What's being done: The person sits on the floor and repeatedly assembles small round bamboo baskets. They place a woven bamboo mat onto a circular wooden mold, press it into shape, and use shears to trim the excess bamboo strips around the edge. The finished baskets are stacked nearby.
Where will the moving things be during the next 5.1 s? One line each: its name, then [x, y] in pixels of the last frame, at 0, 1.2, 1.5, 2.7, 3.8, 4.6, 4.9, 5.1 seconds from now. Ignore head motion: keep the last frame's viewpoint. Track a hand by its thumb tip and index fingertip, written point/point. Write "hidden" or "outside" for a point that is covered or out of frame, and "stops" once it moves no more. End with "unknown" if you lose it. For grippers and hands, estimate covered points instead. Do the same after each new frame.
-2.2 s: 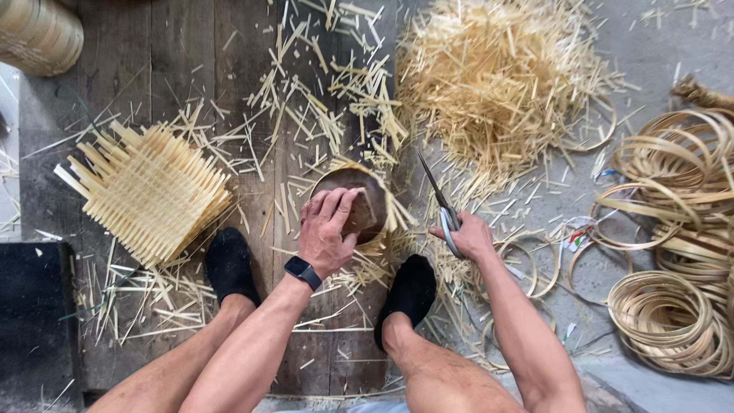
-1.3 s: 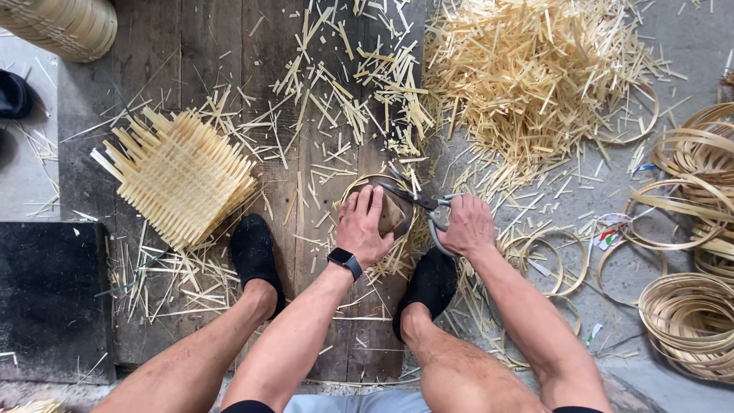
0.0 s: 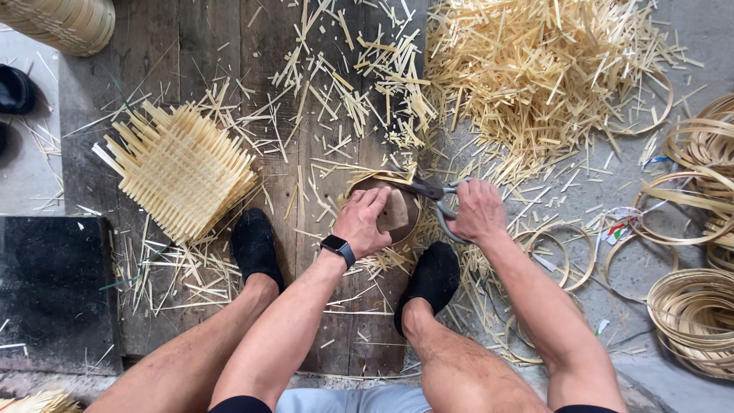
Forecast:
large metal shears: [434, 193] [436, 196] [433, 194] [479, 179] [495, 181] stops
left hand: [385, 231]/[385, 185] [397, 220]/[362, 178] [393, 223]/[373, 176] [381, 203]/[374, 164] [352, 208]/[349, 206] [370, 225]/[370, 231] stops
right hand: [451, 208]/[469, 197] [458, 208]/[470, 202] [456, 203]/[464, 196] [478, 203]/[500, 201] [414, 221]/[414, 224] stops

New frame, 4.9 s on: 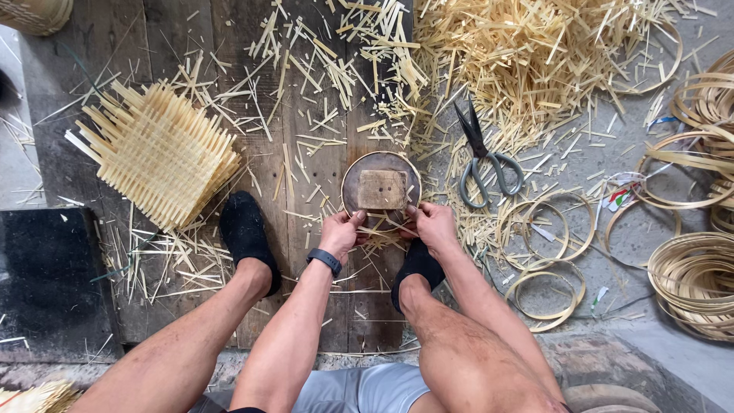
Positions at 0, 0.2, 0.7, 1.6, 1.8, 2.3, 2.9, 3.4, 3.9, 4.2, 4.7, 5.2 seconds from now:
round wooden mold with block handle: [382, 188] [381, 185] [401, 192] [396, 188] [398, 195] [453, 205] [389, 192] [381, 175] [380, 166] [377, 161] [369, 166] hidden
small round bamboo basket: [382, 188] [381, 185] [386, 179] [380, 171] [372, 183] [348, 7] outside stops
woven bamboo mat: [161, 154] [161, 154] [161, 154] [161, 154] [161, 154] [161, 154] [161, 154] [161, 154] [164, 123] [164, 118] [254, 66] [366, 177]
left hand: [363, 211]/[364, 217] [363, 209]/[365, 215] [383, 194]/[374, 173] [377, 159]/[381, 157] [363, 153]/[369, 155] [315, 45]/[322, 48] [361, 168]/[370, 172] [229, 160]/[213, 143] [222, 163]/[196, 142] [193, 140]/[180, 126] [240, 133]/[252, 111] [360, 218]/[360, 195]
right hand: [408, 206]/[403, 210] [408, 204]/[404, 210] [396, 199]/[415, 179] [390, 197]/[406, 187] [402, 202]/[413, 189] [468, 210]/[460, 203] [431, 183]/[409, 177] [412, 176]/[404, 175] [430, 173]/[419, 185] [406, 178]/[400, 181] [447, 164]/[423, 169] [409, 167]/[410, 168]

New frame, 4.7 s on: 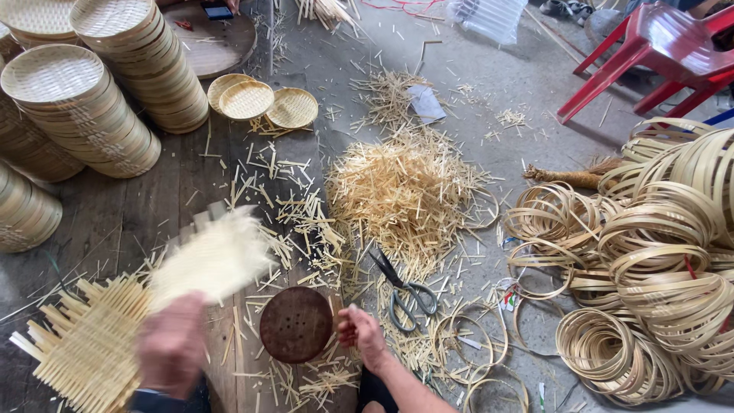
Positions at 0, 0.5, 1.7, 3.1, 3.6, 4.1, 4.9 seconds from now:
woven bamboo mat: [210, 262] [289, 321] [296, 323] stops
thin bamboo ring: [483, 401] [483, 401] [483, 401] [374, 329] [312, 401] [294, 366] [282, 338]
left hand: [186, 319]/[198, 299] [295, 374]/[292, 352] [272, 346]/[262, 345] [369, 317]/[370, 301] [263, 292]/[300, 337] [266, 298]/[290, 316] [245, 294]/[245, 315]
right hand: [354, 306]/[340, 317] [329, 319]/[331, 320] [333, 329]/[335, 324] [389, 311]/[384, 299] [288, 351]/[286, 341] [284, 315]/[298, 287] [324, 282]/[344, 301]

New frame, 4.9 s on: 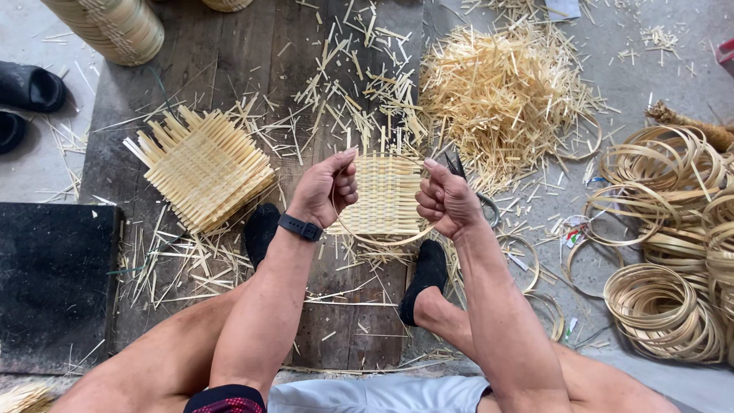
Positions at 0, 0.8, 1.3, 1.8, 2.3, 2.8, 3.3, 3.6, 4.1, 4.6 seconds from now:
woven bamboo mat: [384, 195] [384, 195] [384, 195] [384, 195] [384, 195] [385, 185] [381, 179] [375, 183] [377, 186] [381, 188]
thin bamboo ring: [387, 200] [371, 199] [371, 195] [371, 197] [372, 200] [381, 195] [380, 187] stops
left hand: [349, 149]/[346, 170] [338, 196]/[334, 187] [338, 193]/[333, 188] [339, 192]/[333, 188] [339, 192]/[334, 188] [377, 157]/[374, 157] [373, 156]/[371, 154] [371, 154]/[369, 157] [361, 154]/[361, 159] [376, 169]/[374, 154]
right hand: [430, 161]/[444, 188] [405, 193]/[409, 191] [407, 192]/[408, 190] [405, 195]/[409, 193] [404, 198]/[410, 196] [373, 223]/[372, 234] [393, 159]/[399, 158] [383, 155]/[388, 162] [390, 149]/[391, 173] [443, 156]/[448, 170]

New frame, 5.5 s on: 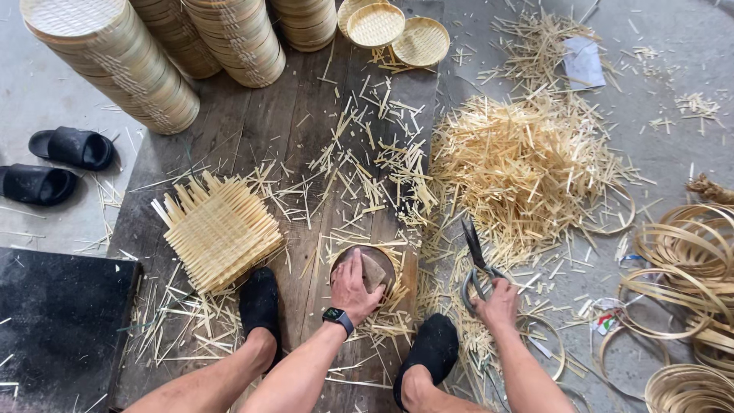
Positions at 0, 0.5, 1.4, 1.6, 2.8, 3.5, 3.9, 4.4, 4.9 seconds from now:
large metal shears: [479, 266] [472, 289] [437, 273] [448, 272] [438, 274] [440, 271] [440, 273] [436, 272] [434, 268]
round wooden mold with block handle: [364, 273] [372, 261] [389, 270] [385, 265] [387, 273] [390, 277] [383, 274] stops
woven bamboo mat: [364, 273] [372, 262] [389, 270] [385, 265] [387, 273] [390, 277] [383, 274] stops
left hand: [381, 288]/[354, 246] [387, 280]/[373, 237] [401, 292]/[399, 251] [389, 290]/[398, 250] [381, 298]/[395, 252] [390, 296]/[392, 250] [403, 288]/[372, 251] [398, 293]/[379, 249] [402, 290]/[394, 251]
right hand: [473, 300]/[499, 281] [464, 315]/[482, 313] [444, 290]/[465, 287] [459, 285]/[470, 284] [457, 287]/[464, 283] [448, 290]/[467, 278] [446, 293]/[470, 285] [447, 291]/[466, 279] [439, 286]/[458, 273]

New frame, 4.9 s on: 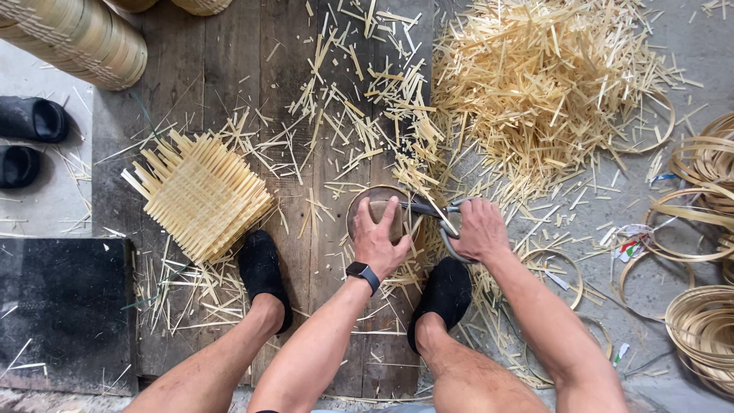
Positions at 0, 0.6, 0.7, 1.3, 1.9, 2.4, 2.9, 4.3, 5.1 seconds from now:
large metal shears: [440, 212] [437, 209] [442, 209] [489, 192] stops
round wooden mold with block handle: [382, 219] [383, 220] [382, 219] [387, 230] [390, 225] [388, 223] [387, 212] [422, 226] [422, 230]
woven bamboo mat: [382, 219] [383, 220] [382, 219] [388, 231] [391, 227] [390, 224] [388, 214] [374, 216] outside
left hand: [406, 237]/[395, 196] [392, 247]/[408, 211] [386, 248]/[407, 216] [395, 192]/[391, 190] [357, 211]/[354, 211] [357, 211]/[356, 210] [369, 233]/[372, 235] [349, 188]/[352, 188] [395, 197]/[394, 206]
right hand: [447, 228]/[467, 212] [454, 225]/[464, 211] [463, 222]/[472, 215] [415, 217]/[416, 215] [421, 228]/[422, 227] [421, 225]/[418, 227] [412, 230]/[410, 236] [444, 232]/[427, 219] [449, 238]/[430, 216]

